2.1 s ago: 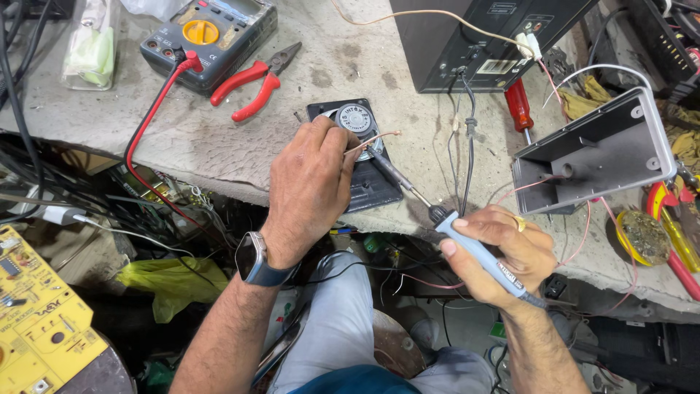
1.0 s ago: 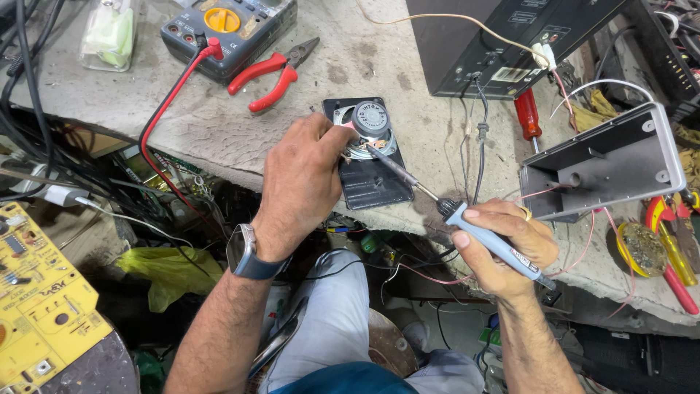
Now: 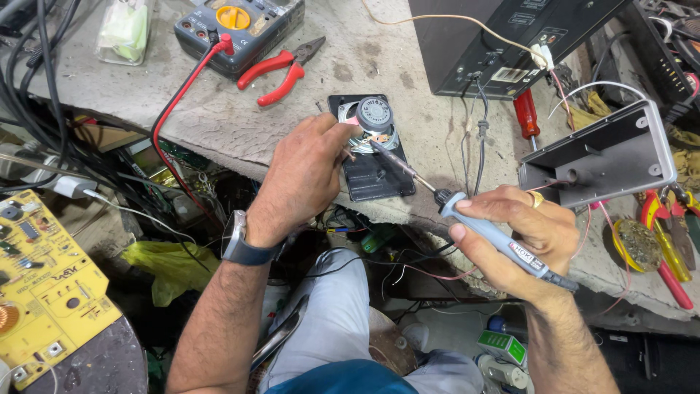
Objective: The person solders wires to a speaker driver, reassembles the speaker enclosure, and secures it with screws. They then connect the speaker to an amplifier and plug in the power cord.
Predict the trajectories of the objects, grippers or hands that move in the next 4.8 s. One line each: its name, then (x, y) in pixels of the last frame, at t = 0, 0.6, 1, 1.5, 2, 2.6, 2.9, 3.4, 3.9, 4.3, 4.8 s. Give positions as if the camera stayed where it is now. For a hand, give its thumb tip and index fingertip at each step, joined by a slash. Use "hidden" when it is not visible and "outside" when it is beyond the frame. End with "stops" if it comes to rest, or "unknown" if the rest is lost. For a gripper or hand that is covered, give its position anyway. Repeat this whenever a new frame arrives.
light blue soldering iron: (448, 202) (451, 227) (441, 227) (445, 239) (548, 283) (643, 373) outside outside outside outside outside
black speaker front panel with driver: (372, 148) (372, 148) (372, 148) (366, 153) (369, 160) (312, 149) stops
long pink speaker wire: (453, 277) (453, 277) (453, 277) (453, 277) (453, 277) (453, 277) (453, 277) (445, 268) (419, 232) (438, 237) (463, 237)
short wire scrap: (349, 153) (350, 172) (347, 169) (338, 172) (389, 192) hidden hidden hidden hidden hidden hidden
left hand: (336, 155)/(354, 133) (342, 174)/(361, 153) (340, 169)/(357, 149) (339, 177)/(345, 157) (377, 190)/(379, 170) (242, 305)/(207, 275) (337, 290)/(332, 286) (442, 293)/(443, 278) (484, 331)/(483, 321) (551, 349)/(551, 340) (631, 387)/(675, 376)
right hand: (456, 225)/(466, 206) (460, 251)/(471, 233) (445, 251)/(456, 234) (451, 259)/(471, 242) (567, 310)/(579, 293) outside/(656, 381) outside outside outside (558, 373)/outside (625, 377)/outside

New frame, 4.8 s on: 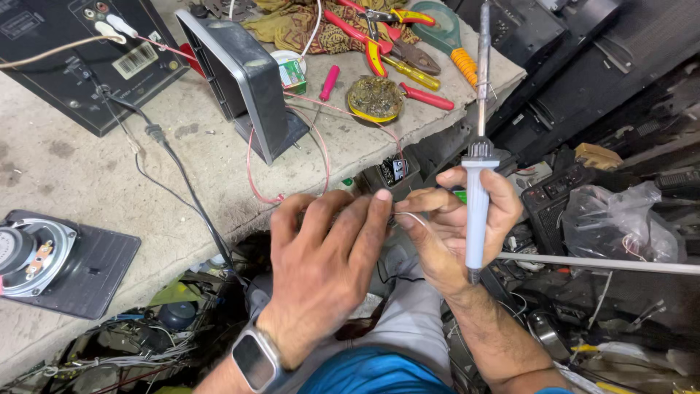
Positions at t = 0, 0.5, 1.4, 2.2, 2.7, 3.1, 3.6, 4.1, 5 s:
light blue soldering iron: (480, 156) (542, 112) (435, 48) (421, 28) (420, 18) (422, 22) (422, 23) (457, 26) (485, 113)
long pink speaker wire: (262, 199) (282, 98) (284, 91) (281, 90) (282, 91) (280, 91) (280, 90) (277, 91) (219, 174)
left hand: (374, 245)/(381, 207) (384, 80)/(376, 76) (349, 44)/(351, 43) (345, 42)/(348, 39) (343, 43)/(345, 39) (342, 47)/(345, 39) (341, 49)/(343, 40) (334, 48)/(338, 38) (322, 166)/(311, 163)
right hand: (406, 216)/(481, 176) (561, 139)/(569, 113) (445, 43)/(449, 40) (435, 22)/(433, 9) (433, 7)/(432, 4) (439, 9)/(436, 2) (438, 9)/(435, 4) (478, 14)/(475, 13) (446, 170)/(487, 137)

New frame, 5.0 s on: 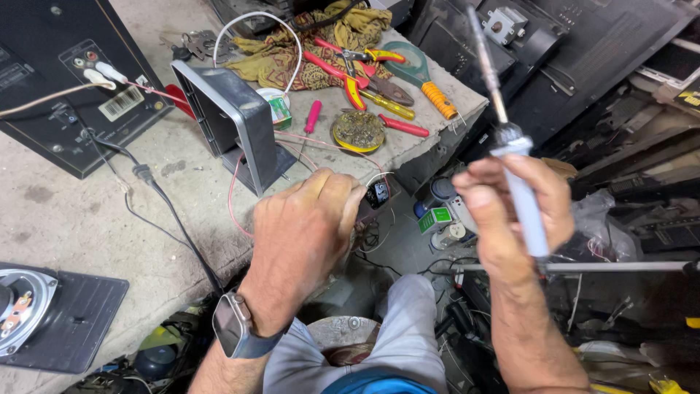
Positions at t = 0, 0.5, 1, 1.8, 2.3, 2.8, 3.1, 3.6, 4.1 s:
light blue soldering iron: (510, 140) (477, 156) (493, 140) (419, 123) (406, 123) (394, 123) (393, 125) (564, 146) (470, 168)
long pink speaker wire: (232, 208) (228, 221) (275, 117) (270, 109) (269, 111) (268, 113) (266, 115) (221, 167) (132, 269)
left hand: (361, 195)/(349, 193) (353, 186)/(345, 183) (346, 114)/(344, 110) (340, 107)/(337, 103) (341, 106)/(337, 104) (338, 104)/(333, 104) (334, 109)/(331, 106) (363, 142)/(365, 131) (9, 329)/outside
right hand: (476, 192)/(512, 160) (502, 206)/(492, 170) (513, 154)/(519, 134) (434, 131)/(432, 111) (422, 132)/(417, 111) (416, 136)/(402, 115) (415, 136)/(400, 113) (554, 180)/(561, 154) (448, 211)/(450, 182)

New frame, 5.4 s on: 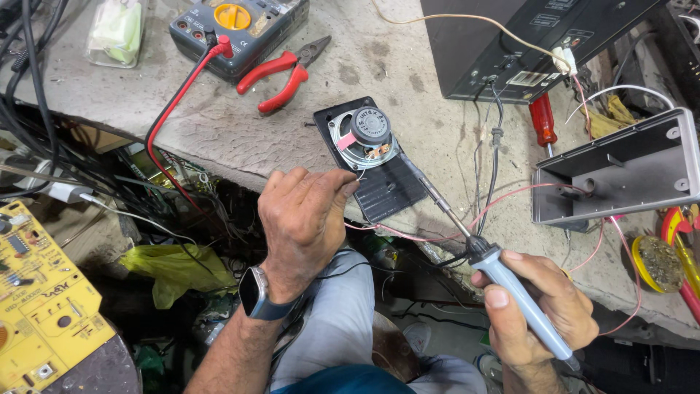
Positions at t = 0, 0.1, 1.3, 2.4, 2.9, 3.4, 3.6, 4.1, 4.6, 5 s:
light blue soldering iron: (481, 253) (475, 250) (437, 234) (480, 224) (479, 202) (434, 175) (427, 172) (432, 176) (412, 238) (441, 235)
black speaker front panel with driver: (372, 160) (372, 160) (372, 160) (372, 160) (372, 160) (372, 160) (372, 160) (363, 156) (370, 173) (373, 180)
long pink speaker wire: (437, 240) (435, 238) (446, 218) (433, 225) (438, 229) (396, 228) (391, 227) (387, 231) (478, 233) (494, 246)
left hand: (355, 183)/(349, 178) (354, 181)/(348, 176) (344, 172)/(342, 167) (344, 172)/(338, 165) (342, 174)/(337, 167) (339, 173)/(335, 167) (336, 173)/(333, 165) (335, 176)/(332, 167) (330, 199)/(324, 174) (356, 203)/(349, 196)
right hand: (496, 283)/(513, 254) (490, 278)/(506, 249) (444, 261)/(451, 235) (492, 258)/(502, 227) (492, 249)/(507, 209) (412, 207)/(420, 196) (410, 206)/(417, 192) (401, 216)/(421, 199) (370, 303)/(414, 268) (392, 299)/(443, 261)

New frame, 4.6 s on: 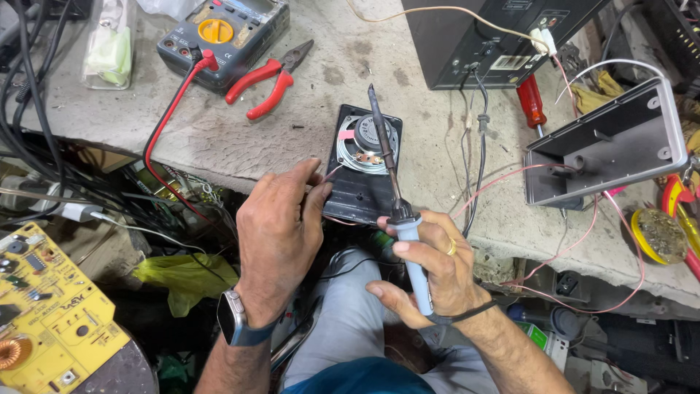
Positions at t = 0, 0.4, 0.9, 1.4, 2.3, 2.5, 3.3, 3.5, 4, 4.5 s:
light blue soldering iron: (404, 218) (431, 213) (443, 210) (445, 204) (499, 224) (486, 222) (474, 214) (472, 216) (470, 209) (475, 205)
black speaker front panel with driver: (364, 164) (374, 172) (379, 175) (381, 170) (372, 158) stops
long pink speaker wire: (465, 208) (475, 217) (482, 216) (480, 210) (462, 221) (453, 227) (444, 227) (443, 228) (445, 224) (449, 221)
left hand: (324, 189)/(316, 165) (348, 190)/(342, 184) (392, 184)/(384, 179) (395, 178)/(384, 183) (389, 168)/(379, 172) (387, 169)/(378, 171) (382, 167)/(373, 170) (382, 166)/(372, 170) (379, 165)/(369, 166) (378, 163)/(369, 163)
right hand: (370, 282)/(405, 244) (391, 278)/(433, 236) (402, 285)/(446, 232) (407, 277)/(450, 226) (518, 251)/(525, 225) (505, 248)/(511, 221) (493, 238)/(497, 214) (493, 241)/(498, 218) (495, 242)/(497, 208) (503, 238)/(503, 204)

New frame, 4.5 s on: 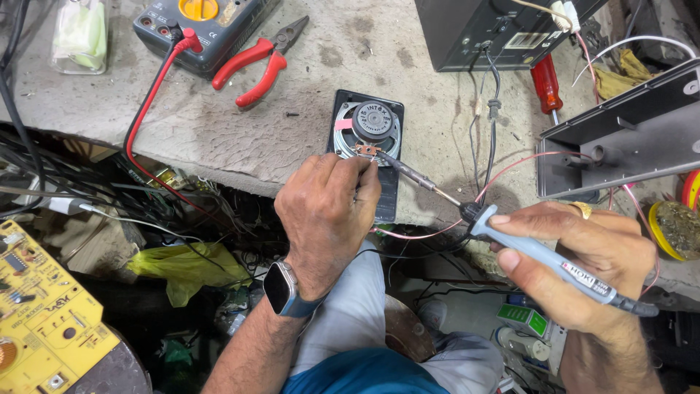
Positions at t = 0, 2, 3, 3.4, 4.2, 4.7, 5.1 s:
light blue soldering iron: (477, 217) outside hidden hidden (680, 322) stops
black speaker front panel with driver: (366, 154) (366, 154) (381, 184) (371, 182) (344, 156) (334, 151) (334, 154)
long pink speaker wire: (448, 228) hidden (514, 280) (514, 280) (533, 288) (499, 287) (477, 244)
right hand: (507, 253)/(508, 217) outside (637, 360)/(614, 358) (616, 359)/(599, 356) (604, 347)/(615, 352) (585, 87)/(611, 58) (560, 32)/(568, 22)

